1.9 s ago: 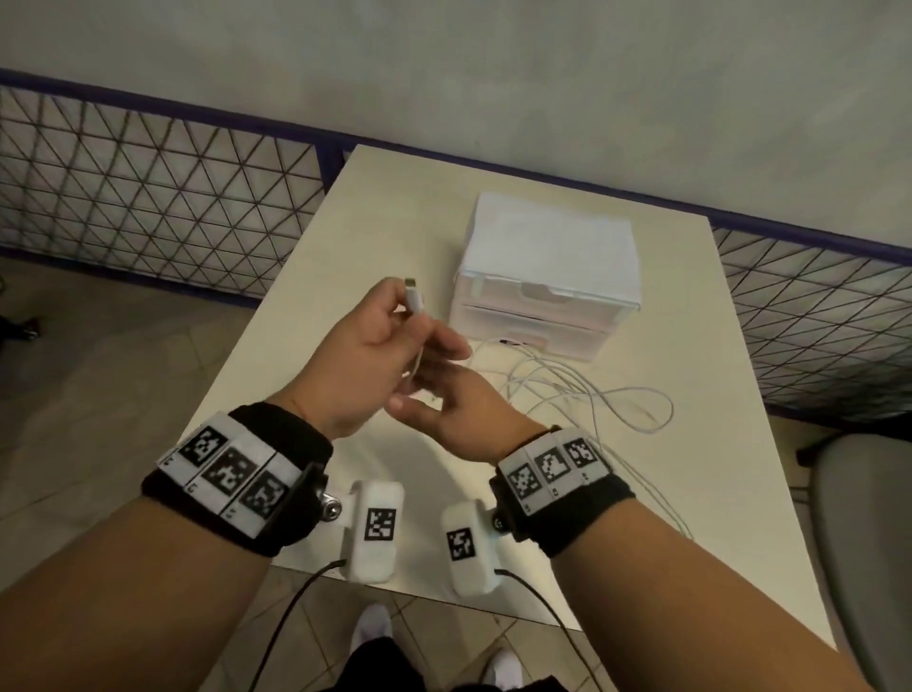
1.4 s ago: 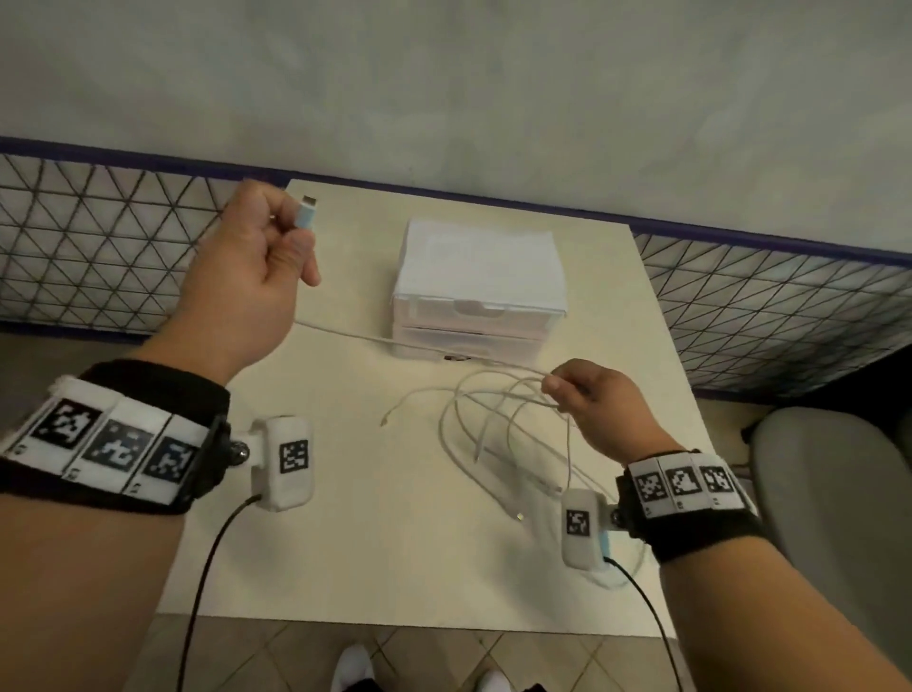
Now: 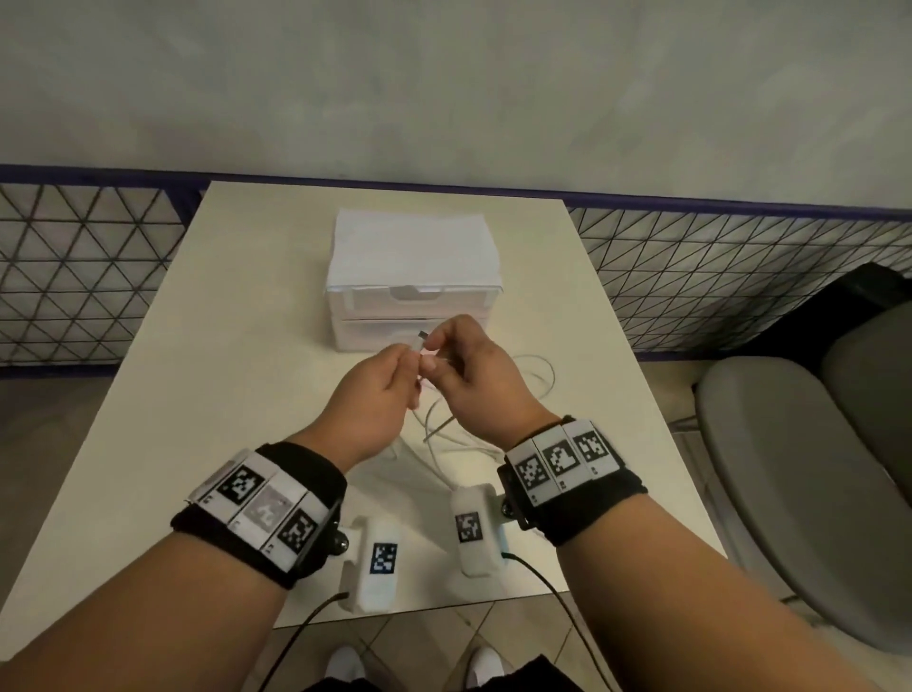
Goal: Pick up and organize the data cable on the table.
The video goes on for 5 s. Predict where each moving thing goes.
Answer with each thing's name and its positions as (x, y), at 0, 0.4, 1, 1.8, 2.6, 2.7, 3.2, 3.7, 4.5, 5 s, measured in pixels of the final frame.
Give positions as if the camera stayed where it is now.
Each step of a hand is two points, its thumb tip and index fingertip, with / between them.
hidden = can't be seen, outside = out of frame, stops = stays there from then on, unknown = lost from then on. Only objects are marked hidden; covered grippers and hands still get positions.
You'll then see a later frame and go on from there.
bunch of white data cables: (435, 421) (435, 372) (490, 395) (438, 381) (412, 410) (396, 382) (412, 383) (450, 401) (469, 389) (488, 373)
left hand: (414, 349)/(424, 377) (267, 281)/(297, 292) (353, 331)/(376, 350) (362, 395)/(377, 404) (382, 314)/(408, 314) (341, 284)/(370, 301) (253, 274)/(283, 283) (208, 290)/(240, 297) (426, 367)/(422, 383) (350, 343)/(351, 357)
right hand: (425, 357)/(429, 351) (503, 388)/(511, 399) (680, 413)/(677, 405) (467, 416)/(466, 418) (381, 360)/(380, 353) (384, 412)/(394, 412) (471, 404)/(490, 403) (626, 410)/(625, 414) (504, 403)/(515, 414) (600, 401)/(618, 413)

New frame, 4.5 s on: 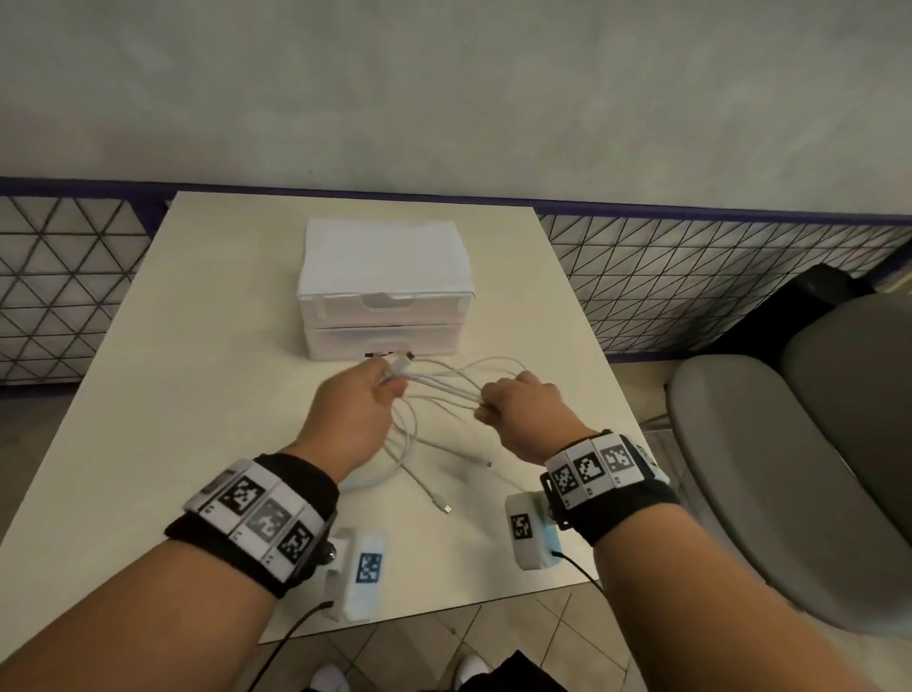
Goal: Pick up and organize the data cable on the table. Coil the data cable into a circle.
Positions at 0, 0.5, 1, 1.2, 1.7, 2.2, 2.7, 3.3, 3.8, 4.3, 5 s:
bunch of white data cables: (442, 392) (461, 376) (463, 382) (460, 415) (450, 429) (378, 458) (373, 460) (369, 394) (363, 385) (395, 418) (422, 452)
left hand: (399, 372)/(395, 388) (321, 350)/(322, 365) (339, 373)/(339, 393) (366, 413)/(376, 407) (352, 380)/(345, 403) (394, 396)/(411, 404) (372, 358)/(392, 375) (345, 323)/(369, 337) (353, 319)/(390, 338) (254, 279)/(286, 310) (315, 333)/(331, 354)
right hand: (478, 406)/(489, 416) (572, 400)/(589, 412) (612, 394)/(604, 387) (613, 437)/(618, 431) (505, 554)/(519, 533) (403, 410)/(431, 397) (341, 441)/(327, 399) (353, 402)/(354, 430) (360, 399)/(364, 445) (448, 431)/(462, 439) (480, 431)/(473, 402)

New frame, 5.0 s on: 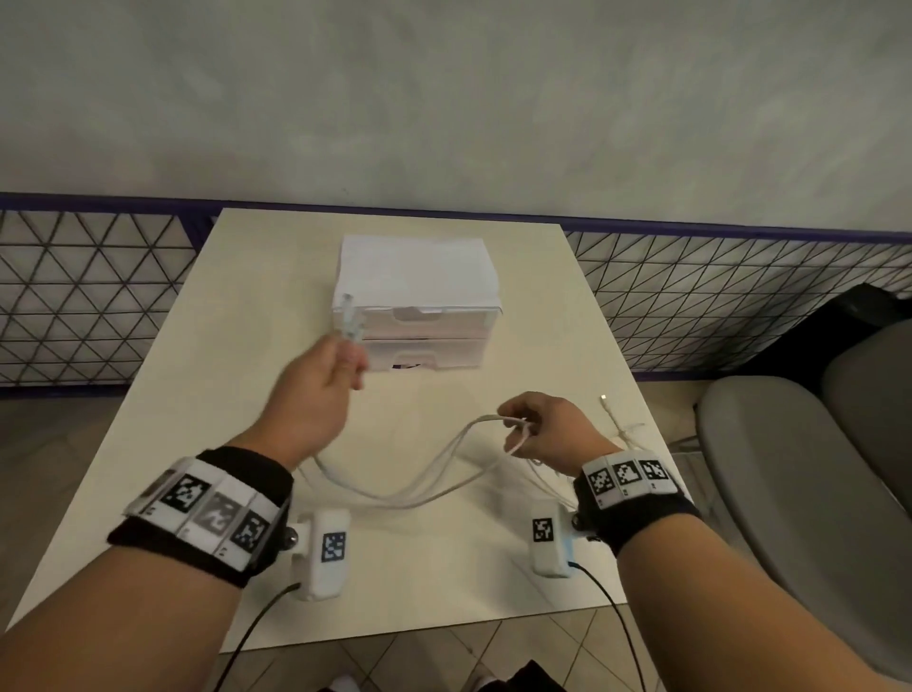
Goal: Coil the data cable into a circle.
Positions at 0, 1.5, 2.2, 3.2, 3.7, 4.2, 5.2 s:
bunch of white data cables: (449, 464) (480, 373) (458, 431) (399, 421) (420, 425) (412, 444) (448, 449)
left hand: (352, 345)/(366, 365) (359, 332)/(353, 348) (374, 339)/(363, 353) (224, 275)/(243, 273) (218, 285)/(233, 296) (365, 358)/(394, 373) (362, 311)/(338, 328)
right hand: (506, 446)/(499, 417) (566, 351)/(567, 363) (513, 425)/(539, 356) (589, 489)/(587, 479) (604, 499)/(636, 476) (480, 479)/(505, 399) (578, 484)/(582, 441)

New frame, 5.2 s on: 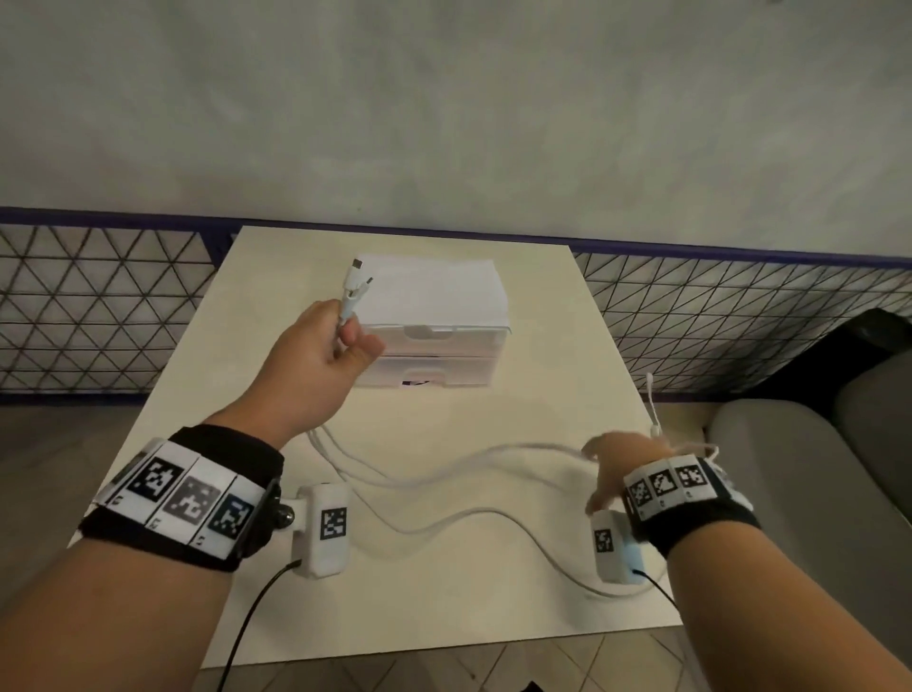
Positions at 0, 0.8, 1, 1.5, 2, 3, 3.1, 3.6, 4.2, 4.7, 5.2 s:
bunch of white data cables: (456, 467) (426, 442) (441, 449) (380, 486) (393, 501) (388, 412) (392, 414) (395, 484) (379, 397) (399, 419) (418, 430)
left hand: (377, 330)/(353, 346) (285, 317)/(312, 346) (278, 314)/(307, 340) (384, 346)/(407, 378) (403, 375)/(428, 410) (344, 267)/(390, 284) (350, 277)/(398, 289) (422, 333)/(438, 377) (341, 274)/(371, 299) (348, 323)/(363, 355) (406, 373)/(431, 391)
right hand: (585, 505)/(589, 461) (477, 459)/(512, 473) (536, 479)/(554, 472) (386, 333)/(380, 319) (404, 321)/(395, 333) (400, 425)/(398, 455) (402, 425)/(394, 447) (426, 321)/(405, 289) (383, 401)/(370, 432) (436, 416)/(402, 396) (423, 365)/(427, 364)

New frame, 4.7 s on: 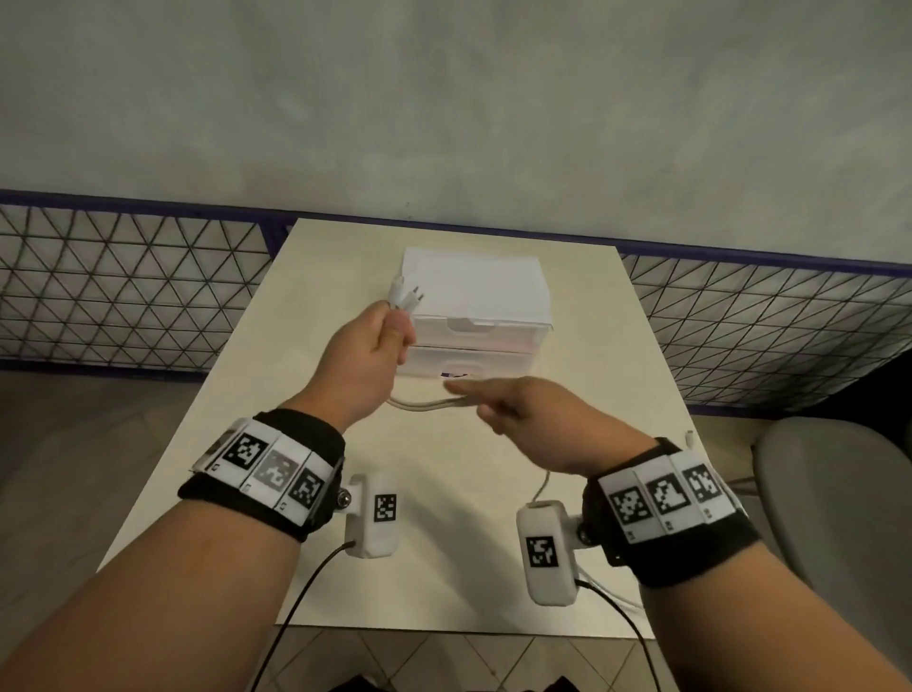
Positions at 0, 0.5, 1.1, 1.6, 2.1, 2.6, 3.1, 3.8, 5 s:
bunch of white data cables: (442, 404) (459, 416) (440, 330) (434, 328) (480, 367) (456, 346) (468, 342) (467, 360) (433, 350)
left hand: (398, 308)/(411, 340) (451, 360)/(474, 379) (403, 331)/(427, 367) (431, 338)/(452, 365) (463, 377)/(468, 392) (403, 335)/(409, 367) (463, 344)/(476, 372) (465, 343)/(482, 363) (424, 321)/(447, 339)
right hand: (478, 403)/(445, 383) (468, 353)/(471, 352) (479, 361)/(481, 372) (460, 351)/(456, 362) (457, 360)/(453, 307) (495, 354)/(480, 363) (488, 330)/(481, 323) (474, 318)/(476, 324) (468, 361)/(440, 391)

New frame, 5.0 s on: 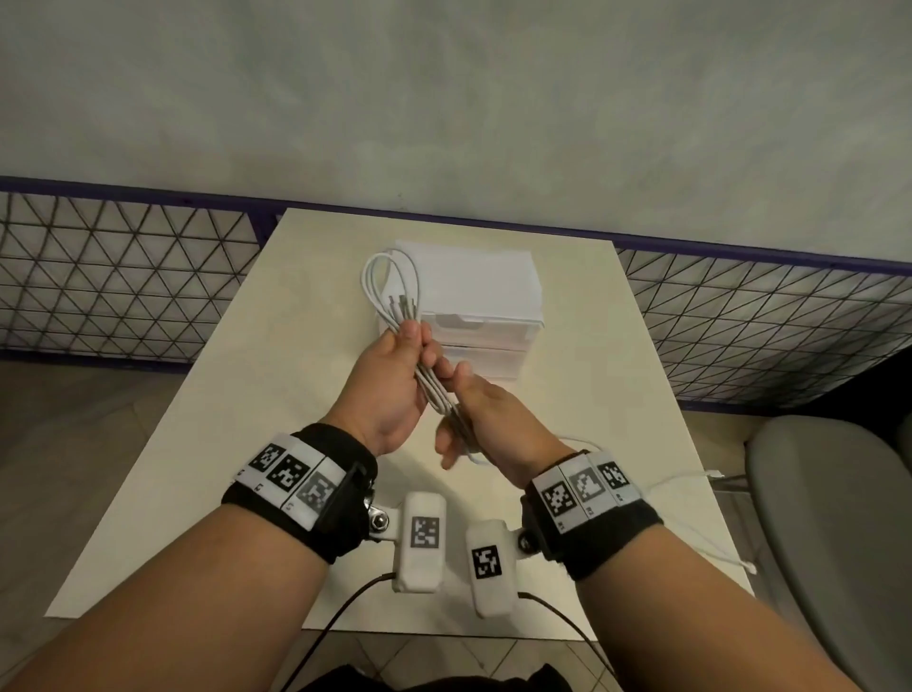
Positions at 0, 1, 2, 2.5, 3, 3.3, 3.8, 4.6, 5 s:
bunch of white data cables: (416, 350) (414, 339) (414, 341) (417, 351) (437, 375) (439, 376) (453, 391) (450, 366) (419, 351)
left hand: (407, 319)/(430, 338) (415, 336)/(434, 362) (406, 333)/(428, 364) (416, 343)/(435, 375) (446, 380)/(447, 415) (446, 380)/(457, 403) (475, 385)/(502, 416) (480, 365)/(485, 387) (438, 336)/(473, 357)
right hand: (452, 362)/(424, 392) (435, 382)/(444, 381) (458, 366)/(480, 365) (467, 366)/(460, 374) (472, 321)/(456, 299) (475, 330)/(473, 329) (473, 340)/(473, 343) (475, 326)/(473, 322) (442, 375)/(447, 360)

